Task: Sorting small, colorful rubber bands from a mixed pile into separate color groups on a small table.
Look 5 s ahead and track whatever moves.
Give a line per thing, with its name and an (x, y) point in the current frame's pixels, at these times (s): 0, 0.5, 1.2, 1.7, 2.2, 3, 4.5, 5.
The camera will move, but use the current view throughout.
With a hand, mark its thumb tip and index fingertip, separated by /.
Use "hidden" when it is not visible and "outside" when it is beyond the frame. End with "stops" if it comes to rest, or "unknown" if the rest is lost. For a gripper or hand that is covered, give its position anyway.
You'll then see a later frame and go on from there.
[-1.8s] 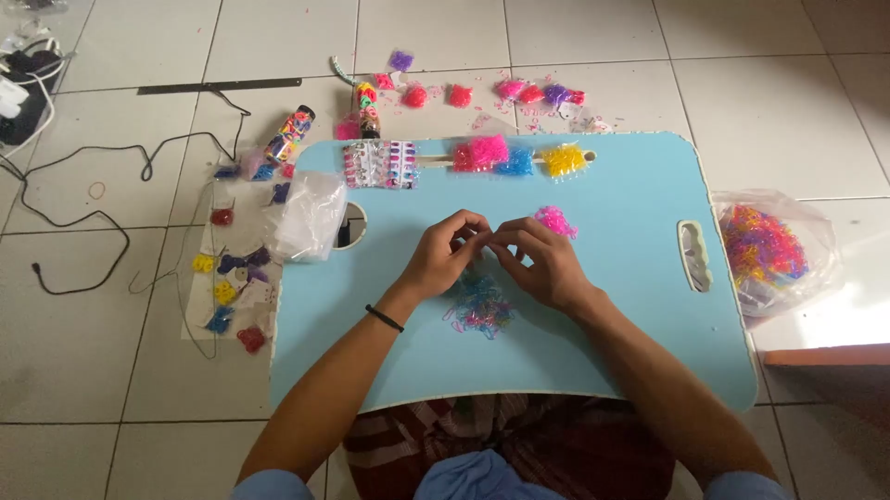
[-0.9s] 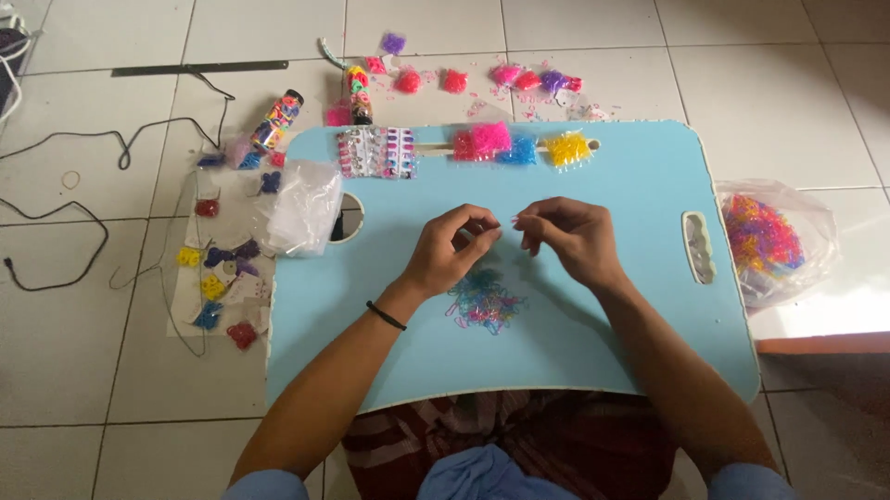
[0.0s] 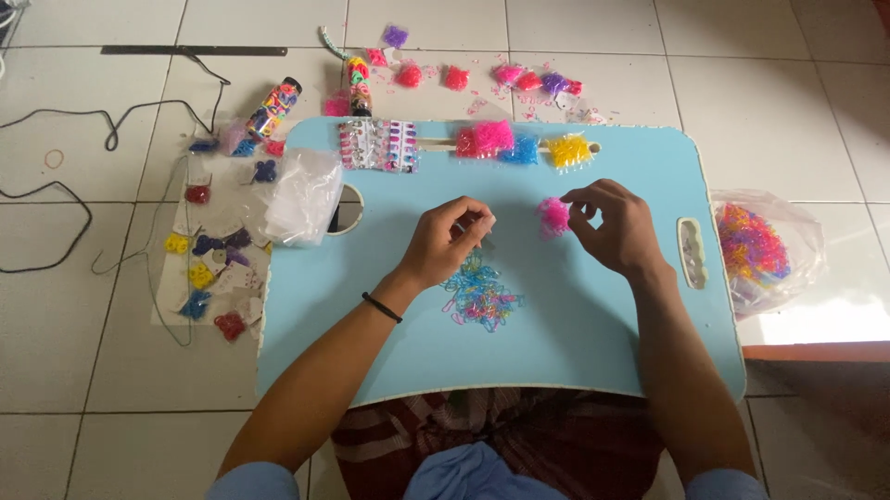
left hand: (488, 220)/(489, 222) (481, 216)/(484, 222) (484, 361)/(437, 291) (470, 267)/(474, 234) (458, 229)/(445, 243) (463, 266)/(462, 268) (459, 325)/(453, 325) (549, 246)/(536, 226)
right hand: (577, 209)/(565, 199) (501, 334)/(499, 253) (544, 382)/(557, 295) (520, 312)/(515, 246) (487, 297)/(466, 262) (479, 274)/(472, 254) (576, 203)/(572, 194) (544, 246)/(544, 229)

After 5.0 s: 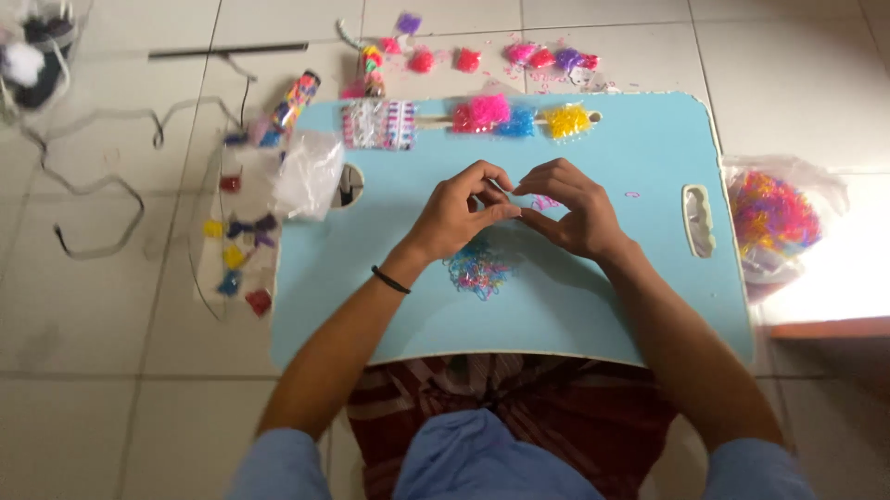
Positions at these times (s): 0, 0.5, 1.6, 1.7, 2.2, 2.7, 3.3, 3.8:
small pink rubber band: (516, 203) (529, 190) (535, 182) hidden hidden hidden hidden hidden
left hand: (518, 209)/(507, 190) (520, 182)/(509, 174) (478, 257)/(476, 259) (471, 249)/(472, 251) (472, 233)/(470, 232) (474, 245)/(478, 229) (450, 230)/(452, 234) (459, 170)/(446, 196)
right hand: (517, 210)/(516, 193) (533, 194)/(531, 190) (531, 181)/(541, 186) (513, 204)/(523, 205) (491, 245)/(487, 241) (491, 242)/(484, 241) (493, 234)/(489, 231) (574, 138)/(572, 140)

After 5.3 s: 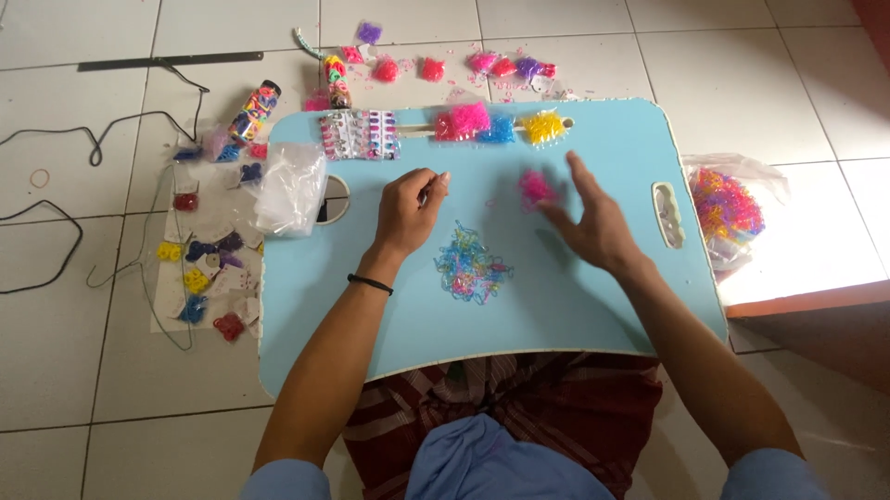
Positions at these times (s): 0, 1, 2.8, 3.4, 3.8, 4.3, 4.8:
left hand: (446, 175)/(442, 198) (451, 178)/(440, 198) outside (423, 175)/(392, 209) (382, 299)/(354, 320) unknown
right hand: (541, 208)/(566, 153) (639, 180)/(670, 107) (494, 312)/(474, 224) (492, 309)/(472, 224) (491, 313)/(471, 228) (484, 315)/(465, 230) (481, 314)/(463, 232)

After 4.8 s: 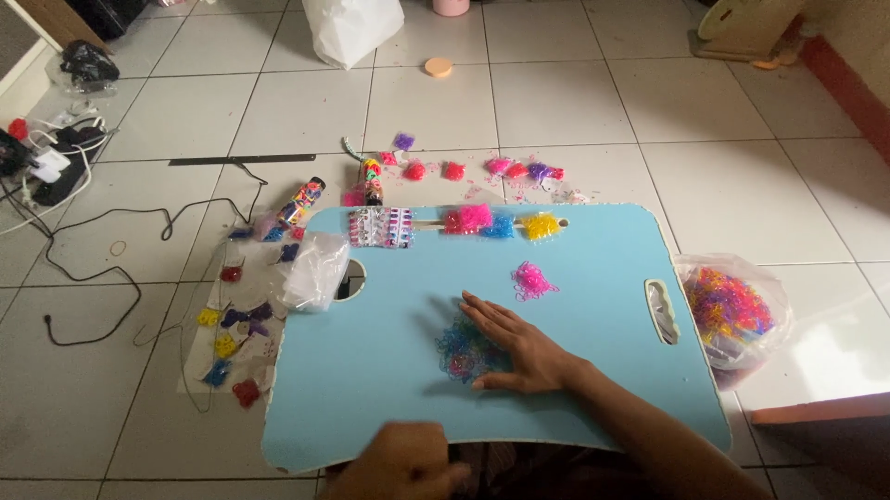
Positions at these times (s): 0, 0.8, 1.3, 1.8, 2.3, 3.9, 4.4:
left hand: (459, 452)/(412, 462) (452, 276)/(449, 298) (453, 277)/(456, 297) stops
right hand: (473, 387)/(460, 305) (476, 384)/(466, 298) (482, 361)/(478, 289) (481, 355)/(509, 360) (479, 356)/(515, 363) (539, 299)/(585, 250) (500, 355)/(529, 364)

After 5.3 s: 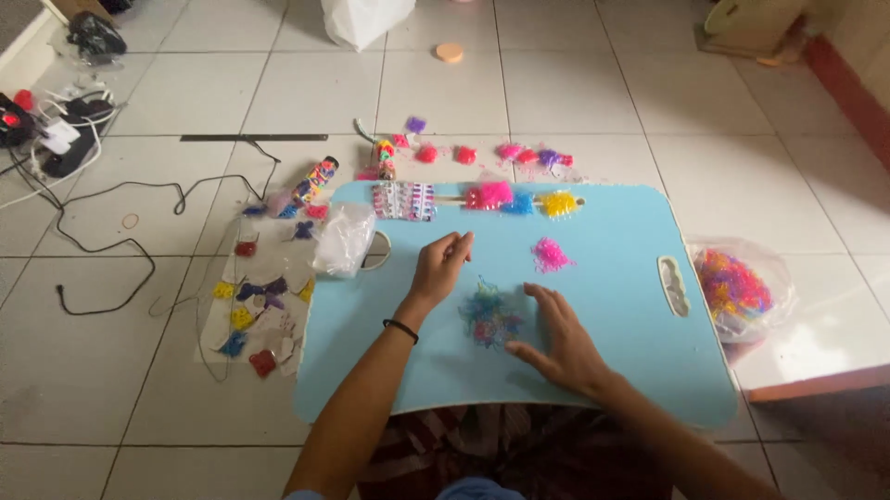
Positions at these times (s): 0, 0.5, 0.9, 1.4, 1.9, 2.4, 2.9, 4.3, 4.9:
pile of mixed-color rubber bands: (489, 315) (490, 316) (490, 317) (470, 321) (489, 322) (489, 322) (503, 326) stops
left hand: (472, 234)/(468, 261) (465, 232)/(471, 262) (468, 233)/(476, 260) (463, 232)/(474, 260) (472, 246)/(477, 264) (497, 341)/(503, 305) (506, 315)/(504, 288) (501, 303)/(495, 300) (500, 301)/(495, 299)
right hand: (504, 344)/(525, 288) (470, 329)/(459, 301) (470, 363)/(506, 289) (462, 343)/(455, 298) (526, 338)/(519, 301) (515, 350)/(507, 303) (509, 322)/(512, 310) (546, 257)/(546, 251) (509, 301)/(508, 295)

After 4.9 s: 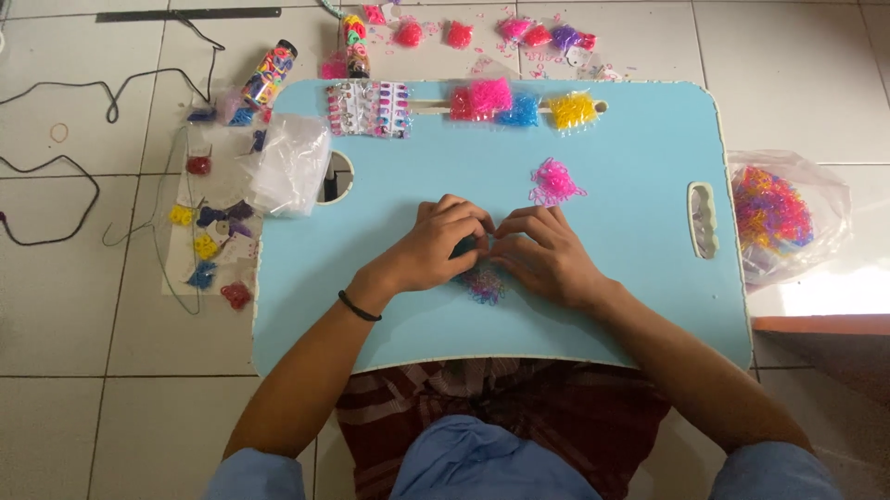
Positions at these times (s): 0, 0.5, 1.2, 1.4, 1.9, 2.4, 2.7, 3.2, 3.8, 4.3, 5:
small pink rubber band: hidden hidden (494, 241) (490, 232) (487, 230) (502, 204) (506, 202) (506, 206) (505, 208) (503, 215) (506, 208)
left hand: (482, 253)/(477, 249) (486, 254)/(488, 243) (487, 243)/(491, 241) (485, 242)/(486, 235) (483, 236)/(484, 229) (496, 202)/(501, 206) (498, 204)/(502, 206) (503, 209)/(504, 209) (499, 214)/(498, 215) (507, 222)/(502, 220) (504, 212)/(497, 206)
right hand: (492, 256)/(491, 248) (501, 249)/(496, 245) (502, 245)/(496, 240) (496, 236)/(494, 229) (498, 235)/(492, 231) (510, 213)/(508, 207) (512, 209)/(504, 209) (511, 208)/(502, 212) (510, 210)/(501, 216) (509, 217)/(499, 226) (508, 211)/(503, 215)

